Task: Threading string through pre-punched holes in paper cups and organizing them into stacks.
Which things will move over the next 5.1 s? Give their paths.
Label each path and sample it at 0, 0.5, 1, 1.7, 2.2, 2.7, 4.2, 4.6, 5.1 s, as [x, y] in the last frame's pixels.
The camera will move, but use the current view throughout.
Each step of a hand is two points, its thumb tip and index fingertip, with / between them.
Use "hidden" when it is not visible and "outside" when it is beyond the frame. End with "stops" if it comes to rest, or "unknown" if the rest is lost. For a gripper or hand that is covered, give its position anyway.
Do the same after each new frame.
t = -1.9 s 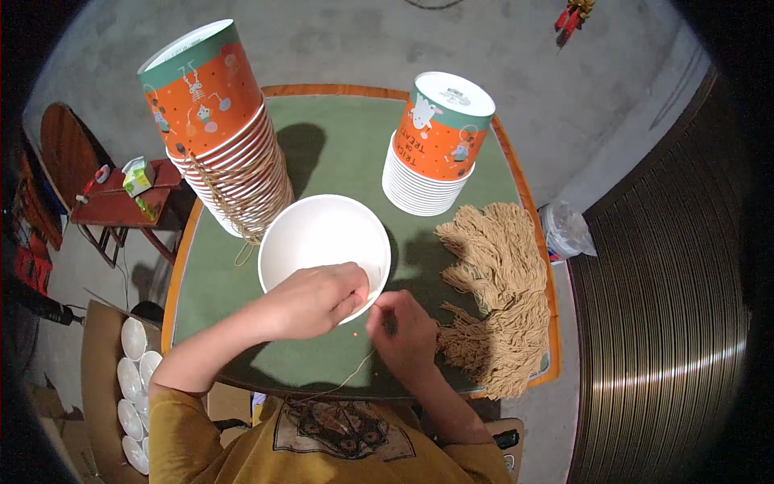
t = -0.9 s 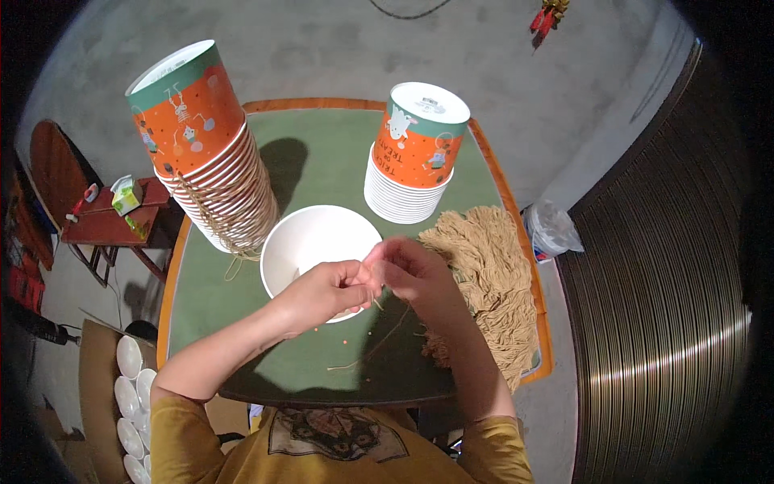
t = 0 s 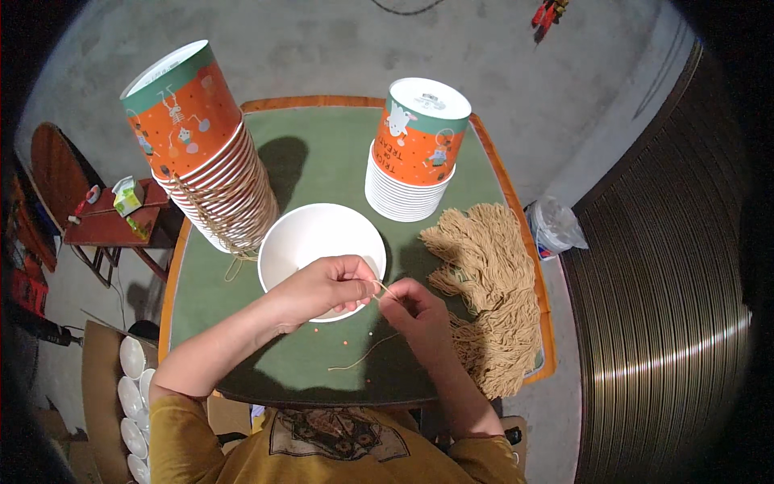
piece of tan string: [394, 333] [380, 337] stops
left hand: [374, 294]/[375, 293] [370, 291]/[374, 284] [363, 297]/[376, 280] [357, 303]/[359, 293] [354, 300]/[351, 296] [363, 301]/[367, 273] [366, 303]/[378, 265] [365, 303]/[383, 267] [360, 302]/[368, 288]
right hand: [380, 303]/[385, 299] [366, 310]/[369, 302] [378, 299]/[383, 292] [360, 306]/[374, 296] [361, 307]/[373, 299] [372, 301]/[380, 297] [375, 306]/[384, 296] [375, 306]/[384, 300] [380, 303]/[380, 307]

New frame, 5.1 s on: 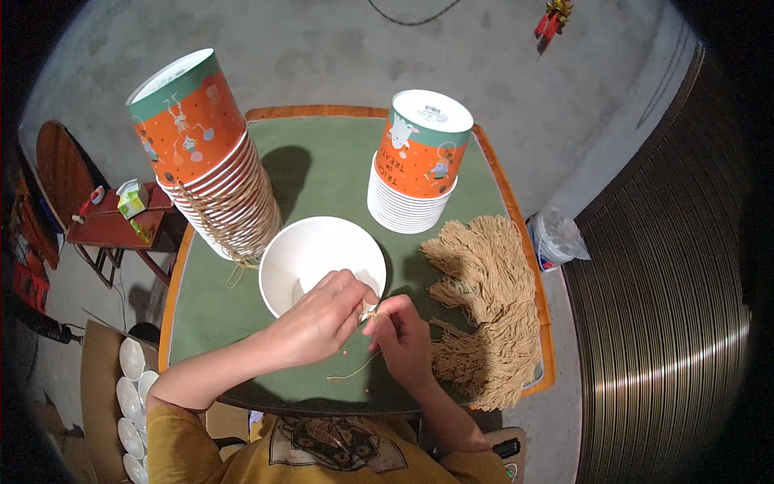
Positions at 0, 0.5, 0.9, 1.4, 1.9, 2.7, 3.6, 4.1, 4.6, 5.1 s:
orange paper cup with white interior: [322, 270] [323, 271] [324, 272] [323, 270] [322, 270] [323, 269] [324, 270] [324, 260] [322, 250] [324, 251]
piece of tan string: [380, 347] [385, 347] [388, 347] [385, 349] [374, 355] [375, 352] [369, 353] [360, 335] [331, 343] [323, 343]
left hand: [360, 312]/[368, 299] [364, 315]/[367, 309] [367, 310]/[363, 307] [369, 311]/[365, 306] [366, 311]/[360, 309] [367, 314]/[363, 311] [360, 334]/[367, 318] [328, 322]/[332, 309] [302, 313]/[305, 309] [322, 316]/[329, 320]
right hand: [379, 314]/[379, 318] [389, 310]/[387, 314] [393, 311]/[390, 316] [385, 316]/[386, 320] [372, 326]/[372, 332] [366, 324]/[381, 312] [370, 332]/[379, 326] [365, 345]/[363, 347] [336, 359]/[328, 361] [322, 359]/[315, 366]

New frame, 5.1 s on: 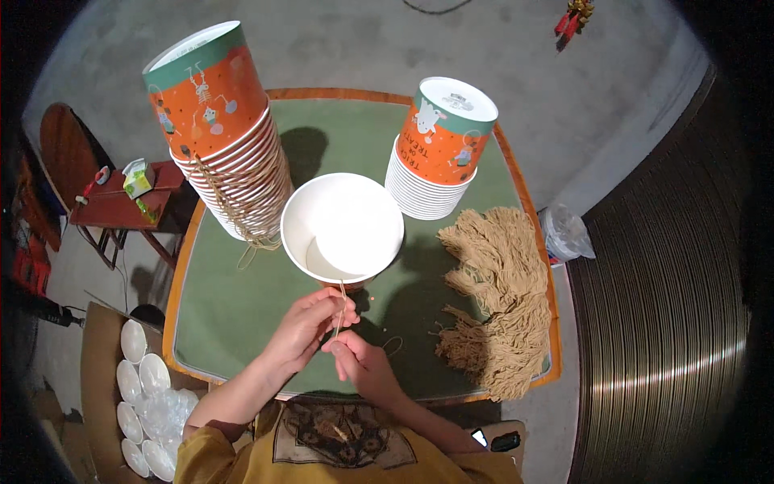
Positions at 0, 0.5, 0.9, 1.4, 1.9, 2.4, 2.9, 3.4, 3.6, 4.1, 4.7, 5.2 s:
orange paper cup with white interior: [342, 232] [343, 226] [342, 226] [337, 227] [332, 257] [352, 244] [352, 244] [350, 242] [350, 250] [334, 244] [337, 238] [340, 236]
piece of tan string: [337, 327] [333, 334] [328, 329] [399, 323] [389, 249] [394, 246] [399, 246] [400, 248] [388, 225] [362, 195] [375, 189] [378, 194]
left hand: [339, 299]/[346, 303] [327, 272]/[337, 277] [324, 266]/[335, 275] [391, 290]/[388, 246] [302, 244]/[283, 249] [401, 318]/[393, 290] [408, 319]/[407, 308] [362, 303]/[364, 283] [345, 284]/[346, 267] [320, 270]/[318, 260] [327, 267]/[333, 256] [335, 268]/[340, 254]
right hand: [335, 343]/[328, 350] [334, 353]/[329, 353] [331, 350]/[326, 345] [479, 369]/[456, 354] [479, 242]/[471, 233] [443, 236]/[436, 224] [432, 304]/[432, 281] [443, 285]/[437, 283] [420, 285]/[416, 279] [379, 284]/[377, 275] [369, 280]/[369, 270] [371, 289]/[378, 281]

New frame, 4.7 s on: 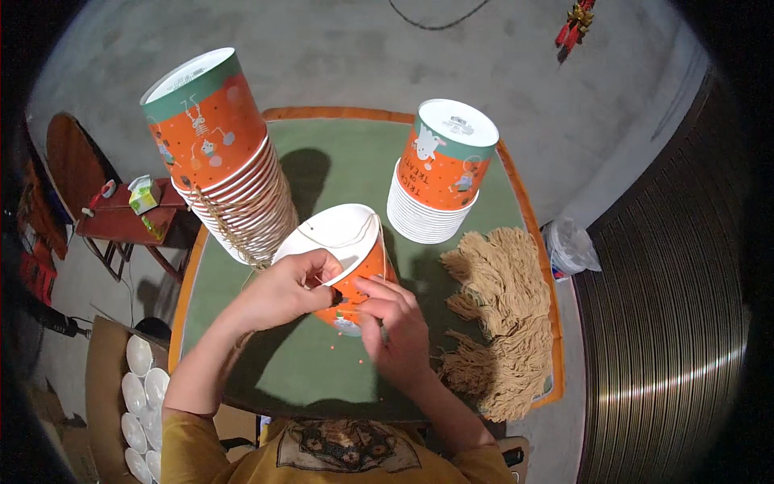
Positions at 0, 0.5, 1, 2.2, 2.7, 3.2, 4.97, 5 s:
piece of tan string: [375, 219] [378, 225] [383, 231] [386, 237] [381, 236] [380, 231] stops
left hand: [328, 297]/[334, 286] [336, 298]/[340, 284] [345, 304]/[358, 277] [366, 304]/[379, 290] [362, 299]/[361, 294] [355, 297]/[362, 259] [366, 306]/[362, 292] [365, 306]/[362, 290]
right hand: [369, 310]/[369, 302] [372, 318]/[378, 312] [375, 309]/[383, 314] [382, 306]/[387, 305] [376, 306]/[379, 303] stops

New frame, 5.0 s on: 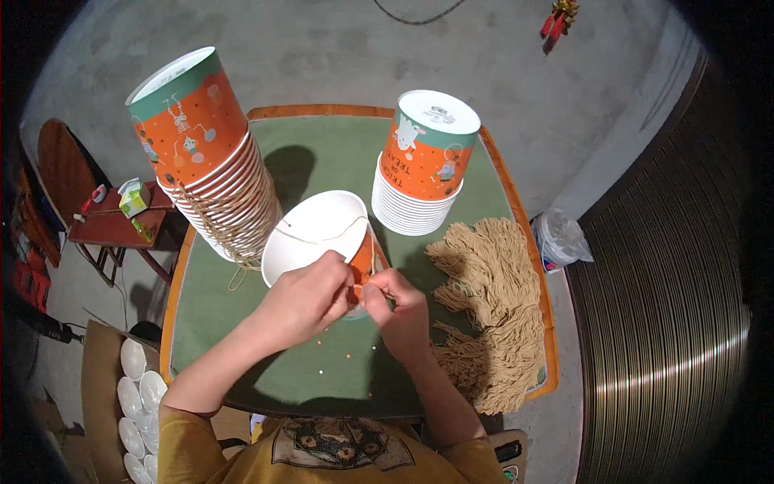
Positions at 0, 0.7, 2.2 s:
left hand: [348, 298]/[344, 282] [339, 293]/[345, 261] [360, 290]/[357, 294]

